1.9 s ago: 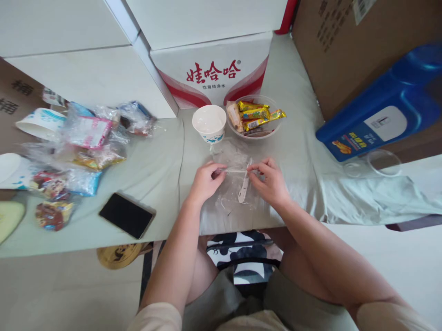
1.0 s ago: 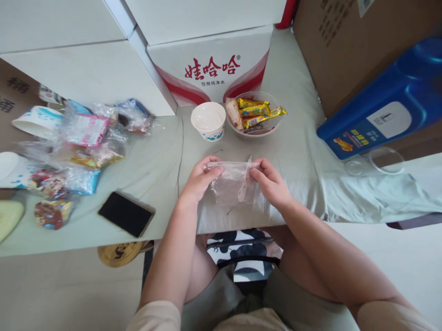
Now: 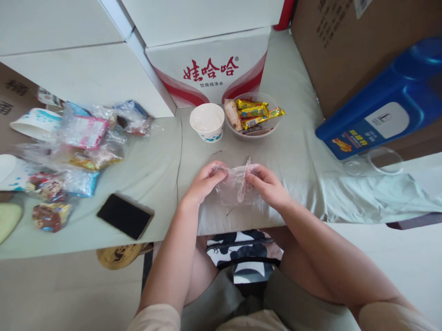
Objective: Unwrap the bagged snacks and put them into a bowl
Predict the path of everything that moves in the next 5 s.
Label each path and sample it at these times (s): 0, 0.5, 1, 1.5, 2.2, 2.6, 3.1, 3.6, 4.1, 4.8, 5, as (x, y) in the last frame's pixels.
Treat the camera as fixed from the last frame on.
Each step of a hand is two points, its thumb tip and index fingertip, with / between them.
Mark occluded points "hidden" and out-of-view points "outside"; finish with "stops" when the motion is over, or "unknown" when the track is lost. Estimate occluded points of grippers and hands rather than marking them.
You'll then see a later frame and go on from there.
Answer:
clear plastic wrap: (235, 185) (236, 187) (234, 190) (231, 189) (232, 181) (231, 182) (239, 199) (239, 180) (190, 124) (214, 110) hidden
left hand: (228, 173)/(226, 170) (231, 176)/(230, 174) (232, 176)/(230, 175) (227, 169)/(223, 172) (225, 171)/(220, 169) (220, 170)/(215, 169) (225, 185)/(228, 168) (236, 167)/(233, 168) (200, 129)/(188, 126) (207, 110)/(209, 108) (118, 122)/(120, 120)
right hand: (242, 175)/(245, 180) (240, 178)/(244, 183) (237, 182)/(241, 187) (237, 179)/(243, 186) (243, 174)/(245, 170) (250, 175)/(250, 175) (237, 196)/(239, 194) (250, 173)/(248, 175) (242, 169)/(240, 175) (246, 155)/(243, 161) (240, 163)/(241, 172)

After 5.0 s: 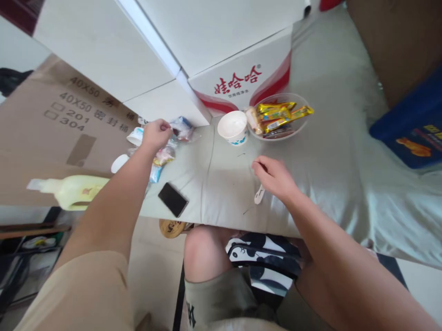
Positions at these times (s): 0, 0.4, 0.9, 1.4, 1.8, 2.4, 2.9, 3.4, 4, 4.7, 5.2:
clear plastic wrap: (177, 132) (177, 133) (194, 153) (245, 176) (241, 163) (232, 161) (241, 166) (247, 190) (243, 169) (249, 170) (250, 171)
brown snack packet: (175, 132) (176, 133) (196, 153) (250, 174) (242, 164) (233, 162) (238, 167) (247, 188) (243, 168) (246, 169) (247, 169)
white utility knife: (260, 193) (260, 193) (260, 193) (260, 193) (257, 189) (254, 184) (258, 173) (274, 165) (275, 165) (276, 177) (272, 180)
left hand: (169, 132)/(171, 130) (193, 137)/(184, 138) (198, 162)/(194, 156) (238, 185)/(239, 168) (245, 179)/(242, 160) (226, 165)/(226, 161) (235, 166)/(231, 163) (246, 193)/(250, 184) (237, 170)/(236, 162) (241, 172)/(239, 160) (243, 173)/(242, 161)
right hand: (254, 165)/(255, 173) (243, 178)/(247, 185) (241, 183)/(245, 189) (243, 187)/(248, 174) (248, 187)/(243, 177) (262, 188)/(262, 186) (250, 185)/(252, 179) (260, 174)/(267, 169) (276, 176)/(271, 166) (267, 179)/(263, 173) (262, 181)/(258, 180)

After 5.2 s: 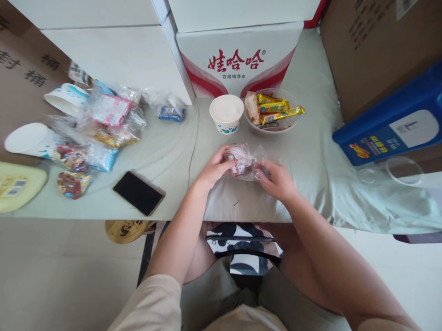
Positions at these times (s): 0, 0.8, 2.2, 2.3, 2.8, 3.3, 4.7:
clear plastic wrap: (245, 162) (246, 160) (251, 161) (248, 163) (252, 160) (251, 157) (244, 174)
brown snack packet: (240, 160) (241, 159) (250, 159) (248, 164) (253, 159) (250, 158) (244, 169)
white utility knife: (265, 171) (268, 168) (276, 171) stops
left hand: (240, 163)/(237, 151) (240, 161)/(236, 151) (250, 169)/(252, 152) (255, 177)/(256, 153) (251, 164)/(250, 149) (254, 160)/(239, 163) (210, 135)/(211, 146)
right hand: (257, 172)/(251, 171) (258, 173)/(254, 162) (246, 172)/(251, 161) (245, 173)/(248, 162) (247, 173)/(249, 152) (247, 168)/(248, 150) (243, 171)/(243, 149)

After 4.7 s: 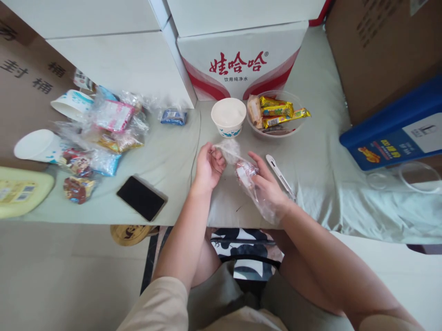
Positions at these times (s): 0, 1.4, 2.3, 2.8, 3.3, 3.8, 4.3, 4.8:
clear plastic wrap: (247, 179) (241, 179) (227, 170) (192, 165) (183, 171) (188, 170) (203, 173) (241, 172)
brown snack packet: (247, 175) (250, 170) (268, 163) (238, 188) (306, 113) (293, 119) stops
left hand: (212, 140)/(213, 151) (239, 162)/(232, 152) (212, 148)/(206, 162) (162, 147)/(171, 162) (159, 143)/(169, 162) (165, 143)/(176, 162) (188, 153)/(196, 175) (216, 162)/(216, 161)
right hand: (246, 177)/(246, 153) (244, 180)/(246, 153) (283, 154)/(252, 154) (236, 194)/(231, 178) (293, 124)/(301, 109) (291, 129)/(291, 120) (240, 184)/(244, 162) (271, 163)/(280, 164)

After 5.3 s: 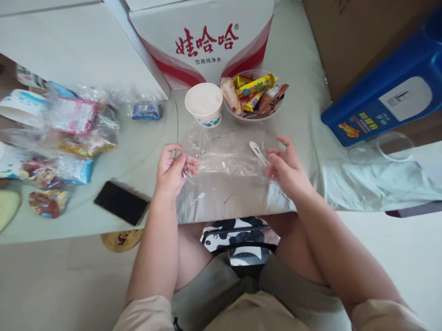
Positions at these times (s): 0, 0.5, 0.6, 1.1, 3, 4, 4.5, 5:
clear plastic wrap: (227, 161) (222, 164) (218, 165) (219, 188) (235, 171) (229, 169) (229, 152) (233, 158)
left hand: (190, 154)/(184, 152) (193, 165)/(190, 156) (192, 165)/(191, 161) (174, 161)/(169, 172) (218, 168)/(219, 170) (215, 169)/(214, 165) (195, 147)/(192, 149) (229, 158)/(218, 146)
right hand: (266, 156)/(274, 139) (266, 164)/(259, 154) (256, 170)/(251, 161) (255, 179)/(252, 180) (251, 160)/(250, 147) (243, 164)/(241, 157) (247, 161)/(250, 161) (237, 160)/(241, 154)

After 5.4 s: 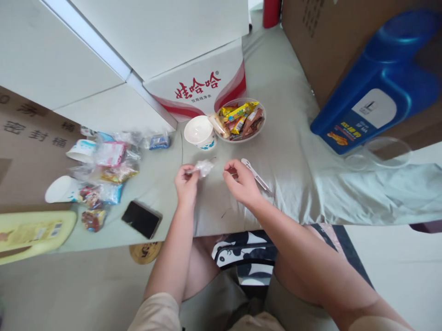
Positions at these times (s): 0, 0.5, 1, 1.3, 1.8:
clear plastic wrap: (204, 167) (206, 132) hidden hidden hidden
brown snack packet: (252, 120) (252, 120) (273, 123) (297, 113) (278, 46)
white paper cup with blue pattern: (200, 133) (203, 131) (205, 132) (230, 122) (238, 120)
clear plastic bowl of snacks: (239, 120) (241, 118) (254, 125) (281, 111) (271, 50)
left hand: (200, 170)/(193, 170) (205, 136)/(206, 141) (208, 146)/(208, 142) (230, 139)/(232, 138) (237, 137)/(240, 139)
right hand: (224, 173)/(225, 172) (245, 149)/(237, 139) (264, 146)/(258, 146) (281, 130)/(275, 130) (268, 84)/(267, 64)

